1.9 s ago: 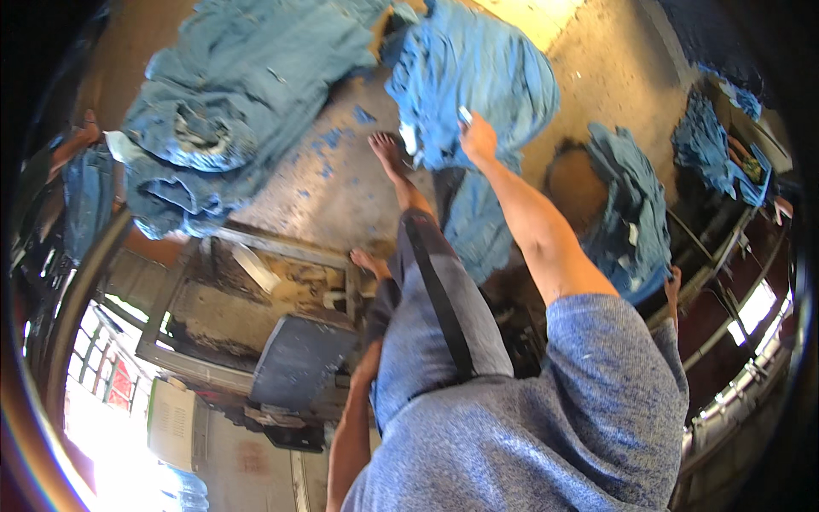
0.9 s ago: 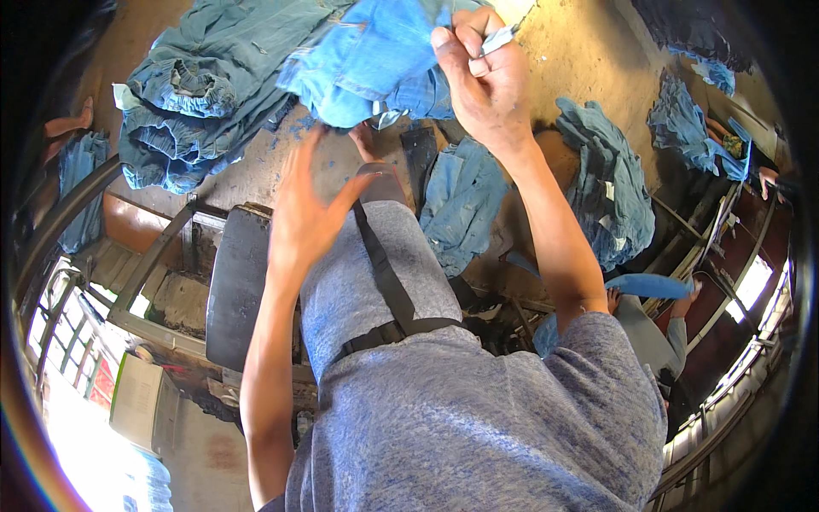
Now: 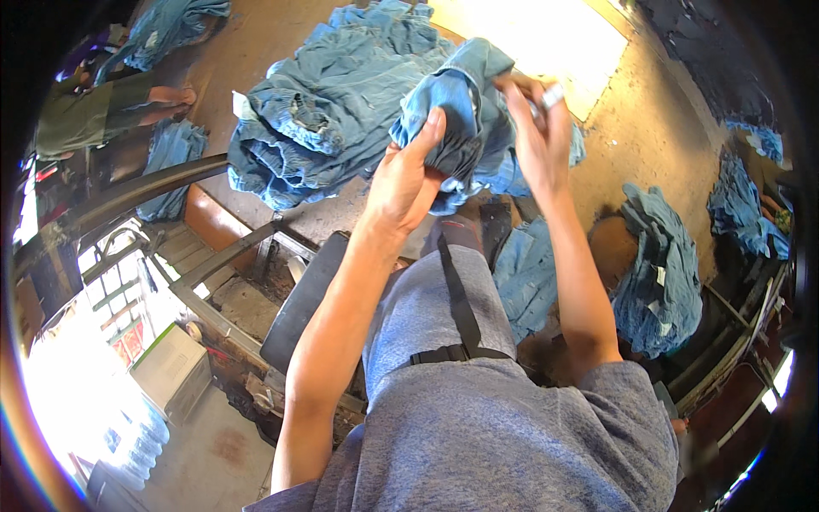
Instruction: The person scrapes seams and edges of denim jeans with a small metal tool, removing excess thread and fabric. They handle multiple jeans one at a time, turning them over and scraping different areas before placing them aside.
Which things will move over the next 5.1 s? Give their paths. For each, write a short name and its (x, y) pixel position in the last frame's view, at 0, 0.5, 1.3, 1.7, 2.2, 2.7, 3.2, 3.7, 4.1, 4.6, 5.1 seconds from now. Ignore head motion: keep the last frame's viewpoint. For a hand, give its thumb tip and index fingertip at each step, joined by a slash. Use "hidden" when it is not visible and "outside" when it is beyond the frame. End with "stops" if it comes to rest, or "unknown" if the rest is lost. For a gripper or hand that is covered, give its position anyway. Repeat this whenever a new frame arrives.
blue denim jeans: (458, 109) (388, 145) (331, 296) (342, 270) (349, 266) (333, 278) (330, 277) (330, 305) (338, 292) stops
small metal scraping tool: (550, 97) (404, 187) (426, 258) (492, 157) (563, 193) (302, 352) (475, 122) (366, 271) (336, 272) (352, 285) (335, 267)
left hand: (430, 115)/(446, 106) (324, 149)/(347, 138) (255, 344)/(264, 336) (367, 302)/(344, 281) (434, 270)/(403, 234) (438, 269)/(421, 242) (333, 299)/(297, 285) (329, 272)/(292, 247) (334, 245)/(332, 250) stops
right hand: (499, 97)/(519, 109) (403, 196)/(408, 181) (425, 227)/(419, 238) (450, 132)/(449, 135) (475, 139)/(519, 184) (303, 341)/(304, 342) (412, 132)/(458, 157) (370, 276)/(375, 262) (342, 278)/(333, 269) (359, 290)/(349, 282) (341, 271)/(332, 263)

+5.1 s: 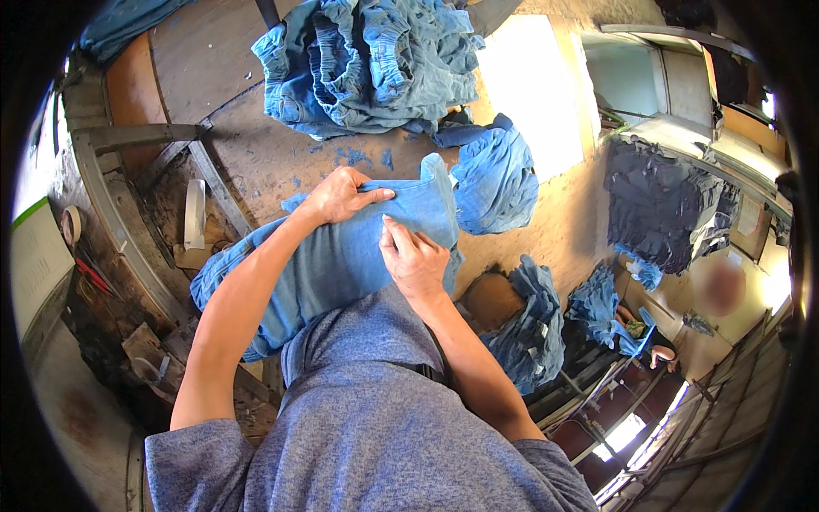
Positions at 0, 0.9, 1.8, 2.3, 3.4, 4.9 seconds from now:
blue denim jeans: (343, 256) (341, 257) (340, 256) (338, 255) (320, 242) (324, 255)
small metal scraping tool: (386, 224) (394, 250) (386, 238) (384, 236) (302, 282) (305, 286)
left hand: (392, 195)/(364, 203) (395, 194)/(362, 201) (393, 195)/(366, 200) (393, 193)/(370, 196) (291, 231)/(277, 229) (295, 229)/(280, 229)
right hand: (388, 232)/(389, 219) (393, 242)/(391, 236) (390, 239)/(388, 233) (388, 237)/(388, 231) (295, 275)/(290, 266) (306, 283)/(301, 277)

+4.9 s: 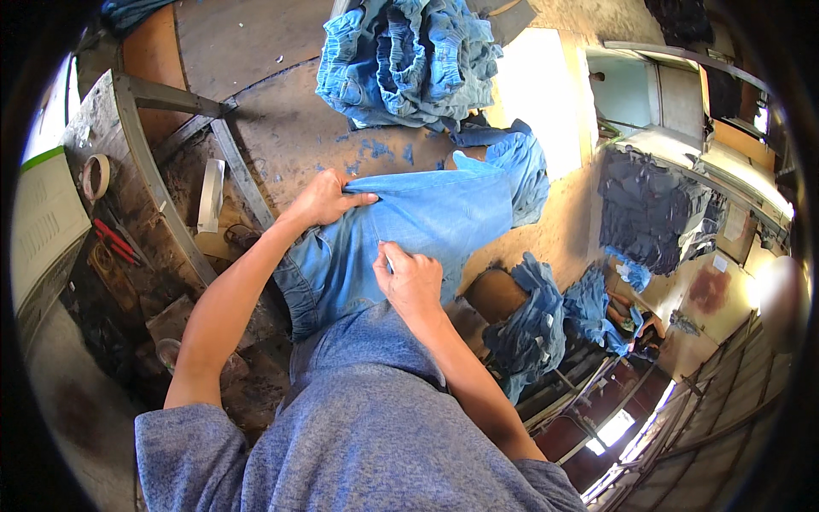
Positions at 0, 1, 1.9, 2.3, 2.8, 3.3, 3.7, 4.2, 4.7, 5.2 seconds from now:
blue denim jeans: (397, 228) (395, 226) (395, 223) (395, 215) (383, 228) (387, 236) (397, 240) (410, 238) (405, 243) (404, 244)
small metal scraping tool: (385, 255) (387, 263) (382, 252) (392, 241) (394, 239) (449, 220) (460, 246) (440, 263) (430, 271) (424, 272)
left hand: (377, 200)/(352, 201) (375, 201)/(346, 204) (376, 198)/(345, 202) (374, 197)/(349, 192) (367, 274)/(371, 239) (324, 273)/(270, 259) (352, 293)/(353, 281) (391, 282)/(376, 257) (384, 288)/(377, 270) (387, 294)/(381, 275)
right hand: (385, 253)/(383, 245) (381, 255)/(382, 246) (376, 246)/(375, 240) (387, 239)/(389, 236) (390, 226)/(400, 234) (432, 218)/(435, 212) (445, 245)/(433, 238) (423, 275)/(418, 271) (408, 276)/(405, 277) (403, 280)/(403, 282)

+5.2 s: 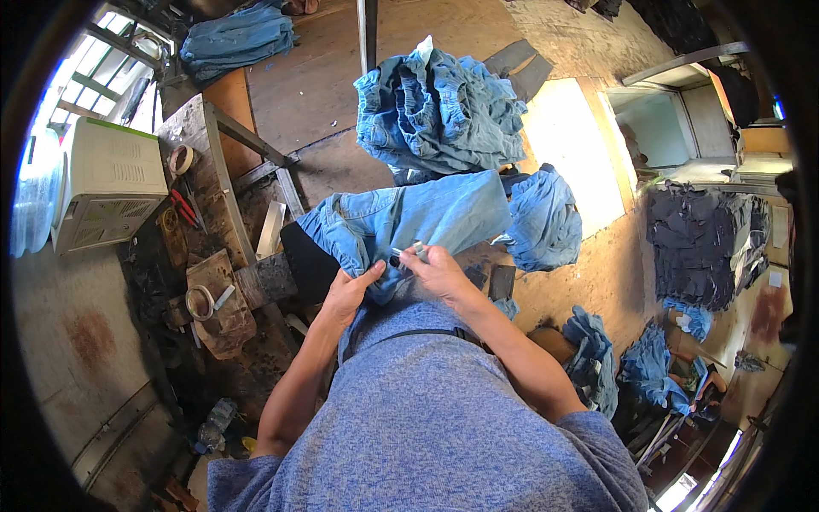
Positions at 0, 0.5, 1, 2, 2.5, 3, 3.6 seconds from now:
blue denim jeans: (399, 224) (397, 226) (397, 226) (414, 223) stops
small metal scraping tool: (418, 251) (416, 253) (408, 257) (434, 256) (439, 262) stops
left hand: (382, 265)/(382, 255) (387, 270)/(383, 253) (387, 269)/(386, 257) (398, 265)/(406, 260) (401, 276)/(404, 268) (394, 278)/(399, 272) (403, 273)/(402, 262)
right hand: (397, 254)/(401, 262) (397, 257)/(401, 262) (389, 263)/(395, 269) (417, 249)/(433, 265) (422, 256)/(432, 267) (423, 255)/(434, 265) (422, 257)/(433, 273)

